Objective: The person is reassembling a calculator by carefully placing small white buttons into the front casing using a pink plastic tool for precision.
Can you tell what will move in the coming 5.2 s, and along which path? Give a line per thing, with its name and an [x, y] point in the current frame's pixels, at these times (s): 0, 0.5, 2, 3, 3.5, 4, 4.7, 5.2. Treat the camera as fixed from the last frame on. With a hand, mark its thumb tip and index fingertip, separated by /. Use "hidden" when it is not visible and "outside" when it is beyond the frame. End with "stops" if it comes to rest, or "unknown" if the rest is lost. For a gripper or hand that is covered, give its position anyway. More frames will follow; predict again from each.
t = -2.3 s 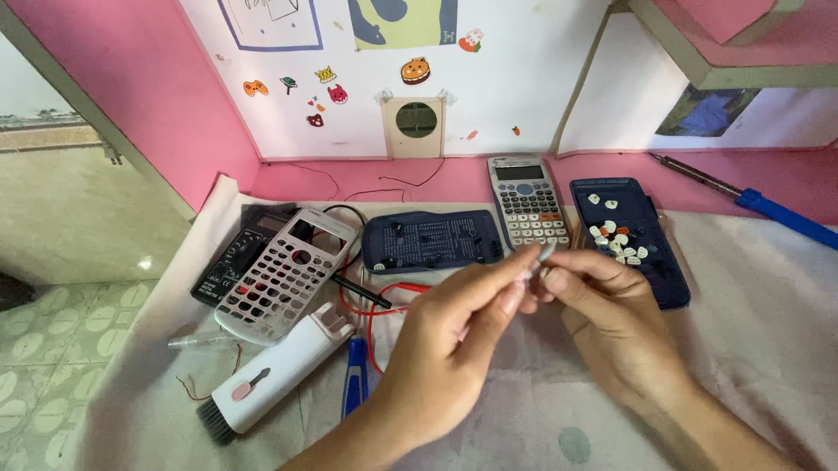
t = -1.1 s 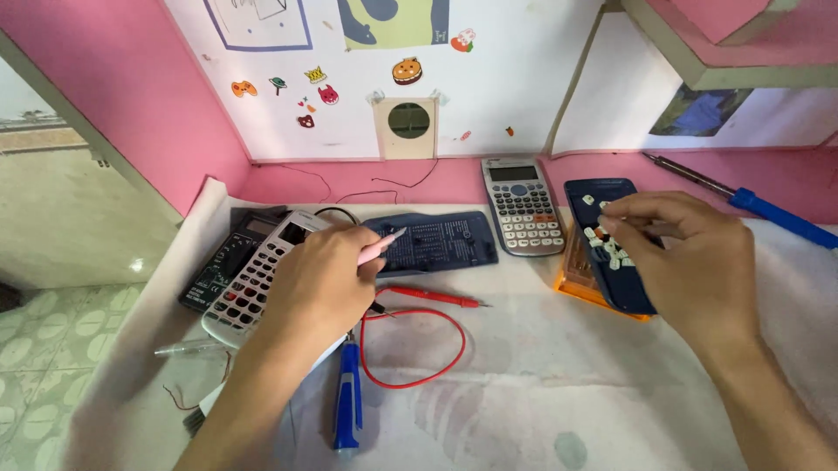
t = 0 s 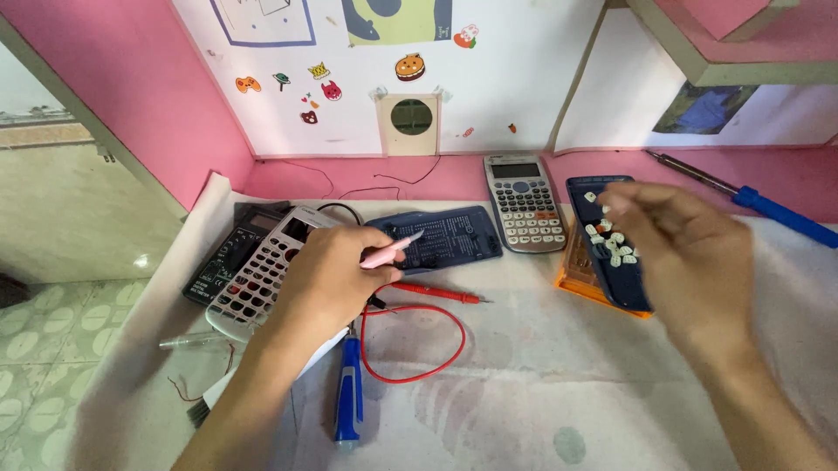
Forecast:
pink cleaning pen with grey tip: [381, 256] [466, 287] [472, 289] [530, 281] [528, 281] [534, 281] [523, 285] [536, 278]
left hand: [396, 273]/[402, 260] [491, 297]/[492, 272] [517, 295]/[511, 275] [523, 305]/[543, 239] [519, 308]/[536, 243] [522, 311]/[540, 245] [518, 311]/[531, 246] [523, 311]/[546, 244]
right hand: [611, 202]/[609, 193] [504, 308]/[478, 286] [520, 291]/[489, 284] [550, 279]/[536, 301] [544, 282]/[528, 286] [538, 287]/[526, 293] [547, 279]/[532, 284] [546, 285]/[528, 291]

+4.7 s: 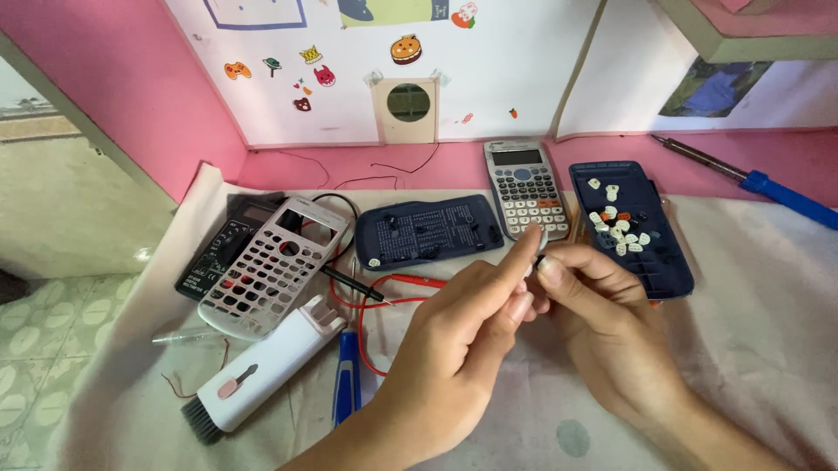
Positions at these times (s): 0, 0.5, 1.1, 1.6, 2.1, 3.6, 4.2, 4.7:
pink cleaning pen with grey tip: [525, 276] [540, 268] [527, 264] [531, 268] [527, 271] [391, 211] [349, 241] [361, 256]
left hand: [520, 303]/[534, 234] [526, 303]/[550, 232] [520, 298]/[534, 228] [521, 298]/[539, 228] [519, 298]/[534, 233] [421, 219]/[416, 192] [348, 250]/[360, 259] [378, 268]/[352, 284]
right hand: [551, 269]/[535, 274] [550, 275]/[531, 281] [535, 281]/[508, 273] [539, 273]/[525, 311] [543, 264]/[520, 289] [617, 195]/[623, 200] [639, 211]/[638, 195] [613, 197]/[619, 188]

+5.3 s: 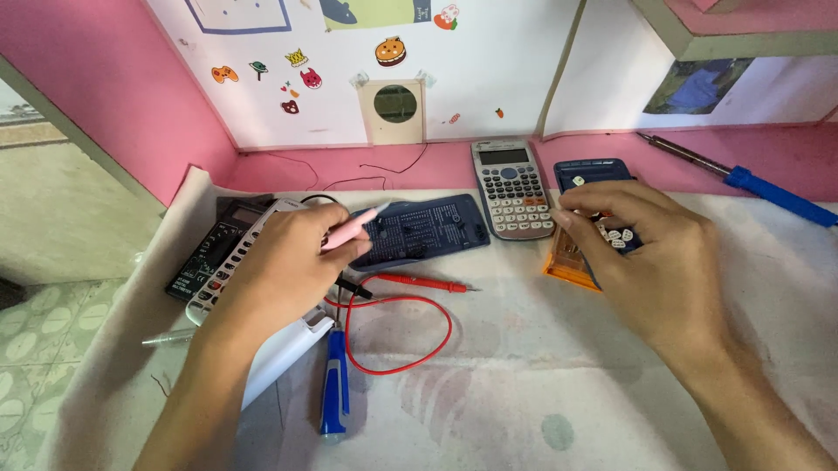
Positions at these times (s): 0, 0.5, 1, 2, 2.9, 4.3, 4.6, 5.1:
pink cleaning pen with grey tip: [343, 234] [432, 261] [439, 258] [511, 261] [517, 263] [506, 263] [503, 265] [505, 270]
small white calculator button: hidden hidden [500, 257] [520, 263] [519, 277] [510, 269] stops
left hand: [364, 243]/[341, 259] [478, 273]/[476, 267] [479, 265]/[477, 237] [500, 295]/[513, 228] [504, 298]/[522, 232] [493, 292]/[516, 238] stops
right hand: [564, 211]/[561, 204] [490, 282]/[469, 259] [515, 258]/[497, 263] [521, 276]/[511, 263] [523, 286]/[519, 280] [511, 280]/[513, 279] [514, 276]/[505, 279] [517, 276]/[512, 276]

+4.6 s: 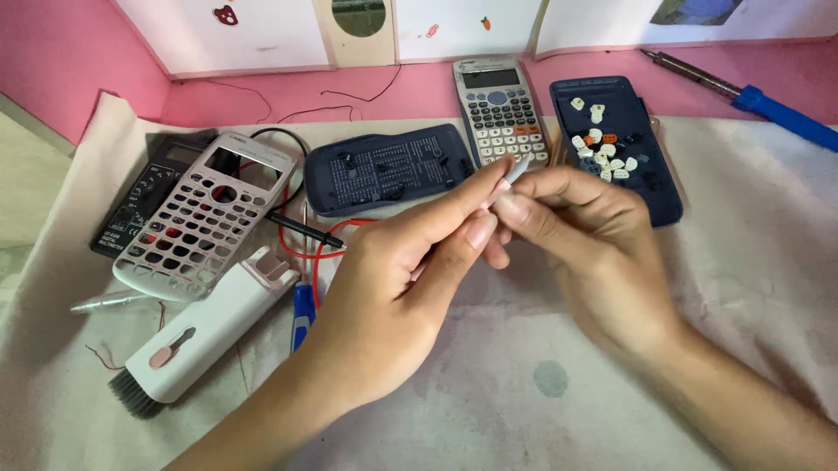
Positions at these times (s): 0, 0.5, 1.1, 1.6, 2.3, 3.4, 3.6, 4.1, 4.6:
pink cleaning pen with grey tip: [496, 194] [498, 199] [500, 194] [496, 188] [511, 186] [504, 184] [497, 214] [468, 180] [435, 224]
small white calculator button: [500, 195] [503, 201] [506, 202] [503, 193] [519, 200] [505, 202] [489, 229] [513, 182] [487, 232]
left hand: [484, 224]/[507, 160] [484, 228]/[510, 161] [481, 221]/[511, 155] [485, 221]/[507, 147] [500, 235]/[521, 152] [486, 226]/[515, 145] [462, 244]/[519, 170] [471, 222]/[492, 141] [486, 243]/[478, 218]
right hand: [507, 209]/[497, 213] [511, 210]/[505, 209] [514, 208]/[497, 210] [510, 200]/[484, 196] [523, 213]/[515, 195] [506, 213]/[493, 207] [492, 223]/[478, 226] [517, 203]/[496, 191] [494, 233]/[454, 223]

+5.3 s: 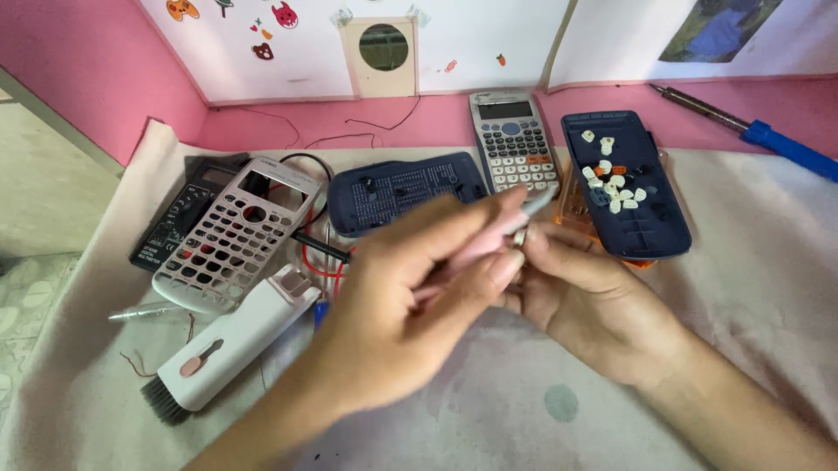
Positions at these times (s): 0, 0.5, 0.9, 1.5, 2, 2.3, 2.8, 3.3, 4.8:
pink cleaning pen with grey tip: [484, 241] [516, 228] [516, 221] [520, 224] [481, 249] [462, 247] [475, 244] [500, 220] [389, 179]
small white calculator button: [520, 237] [524, 218] [532, 212] [531, 214] [529, 214] [504, 237] [514, 231] [516, 216] [603, 163]
left hand: [510, 267]/[524, 191] [508, 261]/[522, 180] [510, 258]/[519, 176] [518, 260]/[526, 184] [517, 260]/[515, 195] [507, 246]/[506, 234] [508, 252]/[512, 205] [501, 253]/[510, 182] [393, 189]/[403, 164]
right hand: [526, 242]/[499, 255] [528, 227]/[517, 251] [536, 219]/[528, 241] [539, 218]/[519, 228] [531, 210]/[489, 226] [513, 233]/[475, 235] [530, 229]/[486, 234] [530, 221]/[500, 224] [612, 167]/[616, 167]

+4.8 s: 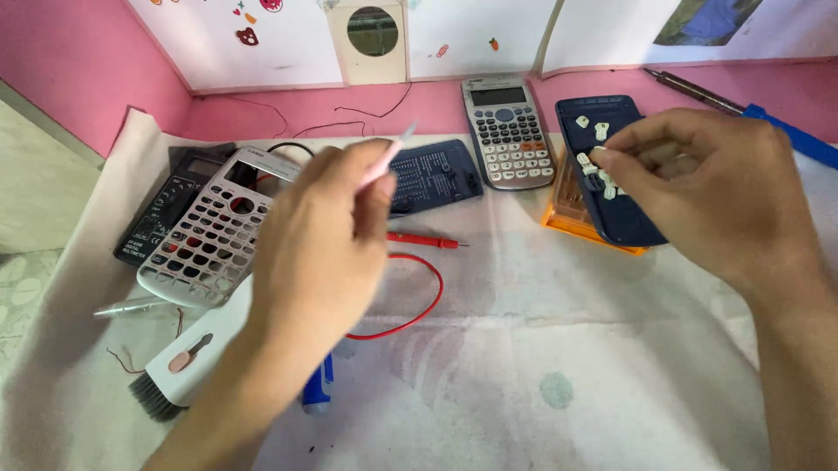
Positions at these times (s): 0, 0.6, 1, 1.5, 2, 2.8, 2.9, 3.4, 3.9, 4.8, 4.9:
pink cleaning pen with grey tip: [377, 170] [354, 193] [392, 192] [399, 185] [417, 211] [422, 197] [477, 190] [494, 231] [499, 245] stops
small white calculator button: [597, 152] [628, 176] hidden hidden hidden hidden hidden hidden hidden hidden hidden
small black calculator button: hidden hidden hidden hidden [480, 224] [506, 208] [511, 207] [525, 213] [534, 227] stops
left hand: [381, 181]/[391, 155] [353, 194]/[352, 205] [367, 206]/[385, 203] [429, 183]/[421, 195] [474, 226]/[475, 210] [464, 201]/[481, 172] [479, 218]/[489, 147] [511, 250]/[529, 175] [526, 262]/[543, 187] stops
right hand: [606, 156]/[611, 156] [638, 185]/[623, 176] [583, 174]/[587, 150] [487, 226]/[485, 205] [482, 243]/[482, 222] [511, 225]/[504, 213] [518, 218]/[507, 216] [530, 223]/[509, 214] [538, 229]/[514, 233] [529, 239]/[518, 239] [530, 242]/[527, 239]

